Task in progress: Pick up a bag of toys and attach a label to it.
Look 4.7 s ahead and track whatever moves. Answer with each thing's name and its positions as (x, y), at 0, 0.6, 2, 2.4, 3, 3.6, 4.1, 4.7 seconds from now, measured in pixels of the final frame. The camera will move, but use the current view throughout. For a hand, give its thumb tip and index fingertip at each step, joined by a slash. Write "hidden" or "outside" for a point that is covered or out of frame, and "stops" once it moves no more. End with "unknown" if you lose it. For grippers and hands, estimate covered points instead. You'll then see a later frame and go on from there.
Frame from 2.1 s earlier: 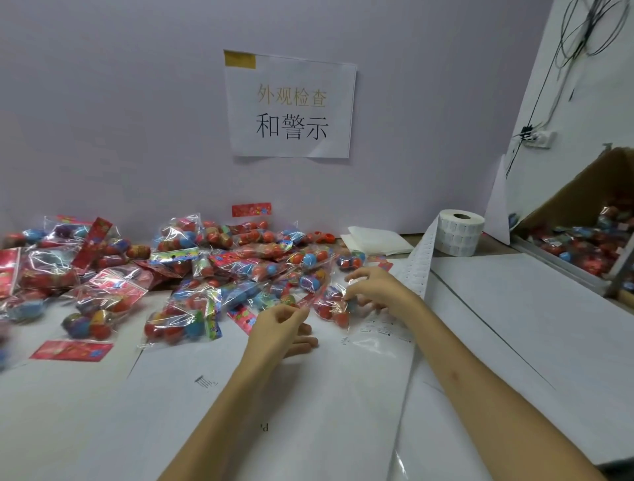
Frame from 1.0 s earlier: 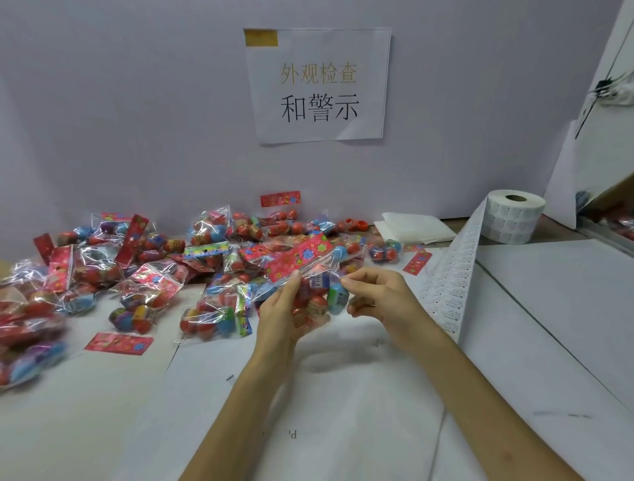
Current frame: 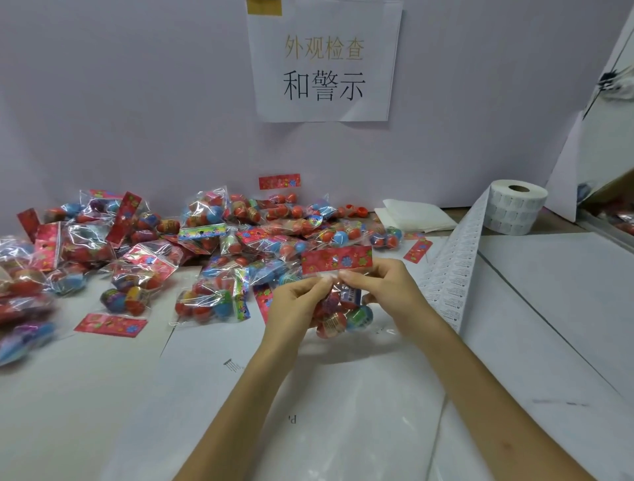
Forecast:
clear bag of toy eggs with red header: (339, 292) (340, 298) (312, 276) (329, 282) (362, 320) (372, 310) stops
white label backing strip: (444, 293) (444, 293) (444, 293) (444, 293) (444, 293) (421, 300) (432, 311) (450, 296)
left hand: (332, 274)/(342, 278) (324, 276)/(332, 274) (310, 258)/(322, 258) (321, 262)/(327, 265) (339, 292)/(344, 288) (383, 343)/(395, 318) (386, 332)/(391, 320) (393, 303)/(381, 278)
right hand: (339, 271)/(339, 271) (338, 269)/(335, 270) (364, 247)/(353, 248) (351, 259)/(350, 259) (412, 255)/(415, 242) (401, 277)/(399, 279) (408, 321)/(394, 297) (414, 310)/(399, 285)

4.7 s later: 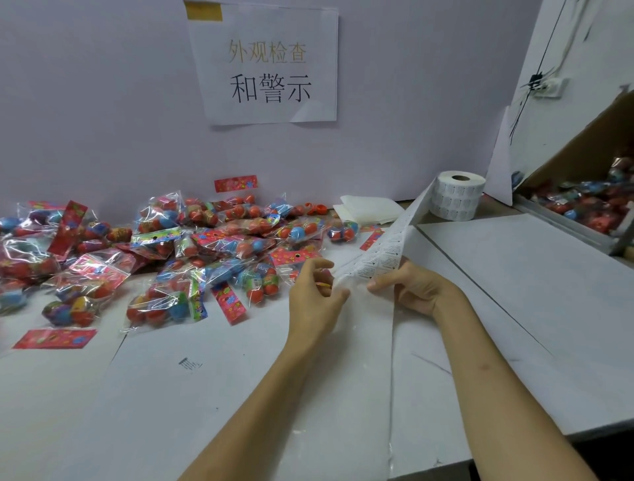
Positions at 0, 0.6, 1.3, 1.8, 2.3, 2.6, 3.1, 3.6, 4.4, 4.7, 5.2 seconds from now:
clear bag of toy eggs with red header: (299, 264) (299, 264) (299, 264) (299, 264) (299, 264) (299, 264) (299, 264) (299, 264) (298, 279) (295, 264) (256, 251)
white label backing strip: (374, 264) (371, 275) (372, 277) (365, 273) (383, 270) stops
small white sticker label: hidden hidden (346, 279) (305, 253) (302, 252) (301, 254) (301, 256) (301, 260) hidden hidden (322, 220)
left hand: (346, 288)/(334, 266) (348, 287)/(346, 286) (340, 280)/(346, 284) (288, 255)/(298, 260) (287, 254)/(301, 256) (286, 254)/(288, 250) (296, 267)/(286, 246) (304, 262)/(296, 247) (298, 280)/(280, 265) (304, 262)/(282, 253) (298, 254)/(290, 254)
right hand: (365, 292)/(352, 271) (364, 302)/(346, 277) (365, 306)/(348, 281) (360, 261)/(360, 259) (339, 227)/(339, 248) (315, 244)/(311, 278) (311, 246)/(305, 263) (306, 260)/(307, 255) (328, 264)/(344, 242) (329, 257)/(348, 230) (328, 237)/(325, 222)

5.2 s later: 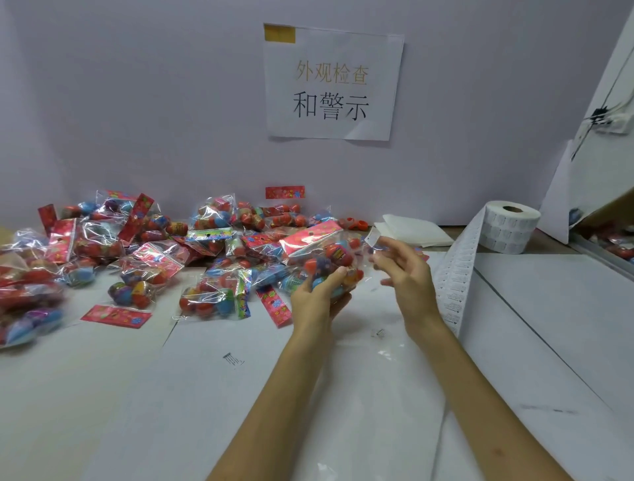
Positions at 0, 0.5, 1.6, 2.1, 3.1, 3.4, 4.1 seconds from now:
clear bag of toy eggs with red header: (325, 260) (299, 264) (294, 264) (329, 254) (330, 255) (323, 260) (328, 255)
small white sticker label: (372, 237) (333, 256) (328, 260) (366, 271) (357, 274) (354, 272) (355, 267)
left hand: (345, 267)/(334, 266) (317, 257)/(323, 253) (325, 261)/(310, 258) (358, 266)/(344, 256) (360, 277)/(334, 256) (346, 260)/(332, 254) (357, 261)/(338, 252)
right hand: (376, 254)/(375, 239) (357, 260)/(335, 259) (343, 271)/(356, 244) (367, 254)/(365, 264) (361, 261)/(361, 274) (360, 260)/(358, 270) (361, 260)/(357, 268)

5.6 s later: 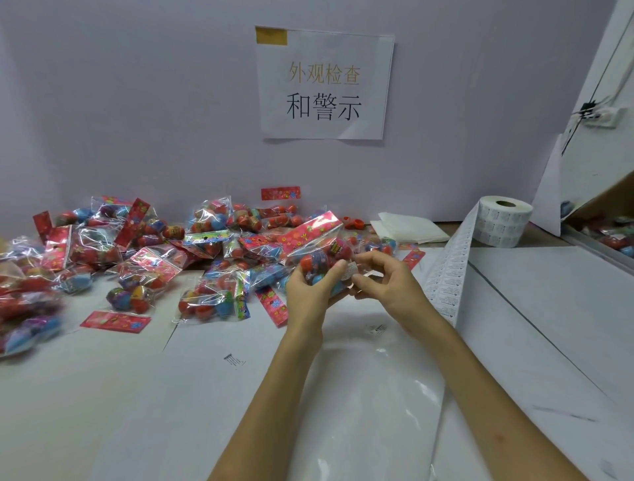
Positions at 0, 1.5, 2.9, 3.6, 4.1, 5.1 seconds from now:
clear bag of toy eggs with red header: (319, 252) (373, 264) (377, 255) (492, 216) hidden hidden
small white sticker label: (349, 270) (380, 291) (354, 273) hidden hidden hidden
left hand: (344, 260)/(329, 255) (345, 263)/(340, 264) (344, 270)/(351, 276) (327, 276)/(331, 278) stops
right hand: (350, 272)/(349, 259) (384, 255)/(386, 255) (402, 252)/(399, 250) (528, 212)/(521, 214) (498, 247)/(486, 239) (343, 248)/(346, 241)

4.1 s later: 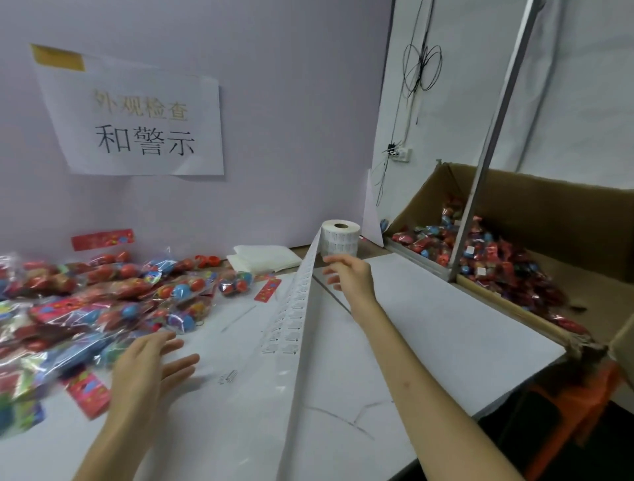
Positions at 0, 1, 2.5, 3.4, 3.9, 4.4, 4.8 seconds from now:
clear bag of toy eggs with red header: (181, 290) (183, 290) (162, 313) (173, 324) (197, 329) (194, 319) (169, 319)
left hand: (168, 330)/(178, 329) (163, 332)/(173, 332) (176, 327)/(158, 317) (157, 326)/(157, 329) (179, 322)/(181, 329) (207, 332)/(198, 325) (188, 333)/(178, 322)
right hand: (330, 267)/(319, 263) (185, 294)/(188, 286) (196, 308)/(197, 301) (194, 316)/(195, 304) (196, 311)/(204, 322) (200, 300)/(199, 310) (184, 318)/(193, 307)

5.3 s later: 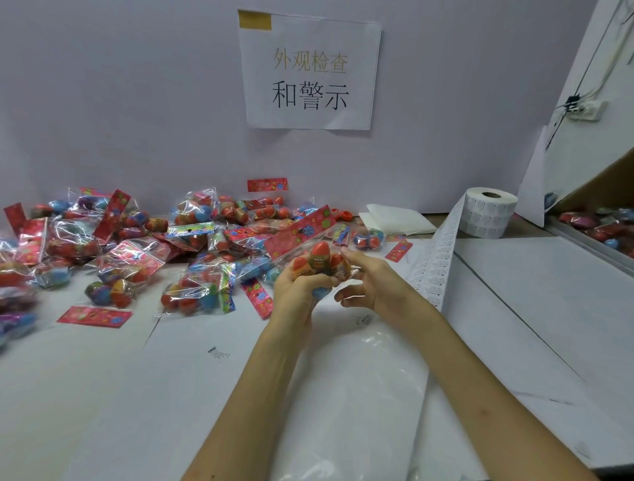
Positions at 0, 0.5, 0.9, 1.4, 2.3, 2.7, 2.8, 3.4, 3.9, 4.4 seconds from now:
clear bag of toy eggs with red header: (312, 253) (321, 254) (304, 262) (308, 261) (305, 265) (313, 273) (313, 274) (335, 269) stops
left hand: (336, 284)/(330, 262) (338, 261)/(332, 253) (323, 258)/(315, 258) (316, 243)/(314, 254) (318, 250)/(306, 256) (315, 257)/(310, 259) (315, 258)/(309, 259) (335, 267)/(330, 268) (325, 252)/(328, 263) (324, 253)/(327, 262)
right hand: (338, 247)/(325, 267) (339, 259)/(336, 258) (328, 256)/(324, 264) (333, 259)/(341, 271) (320, 270)/(321, 270) (324, 283)/(322, 262) (321, 273)/(321, 259) (339, 256)/(344, 262) (335, 255)/(337, 263) (325, 272)/(330, 266)

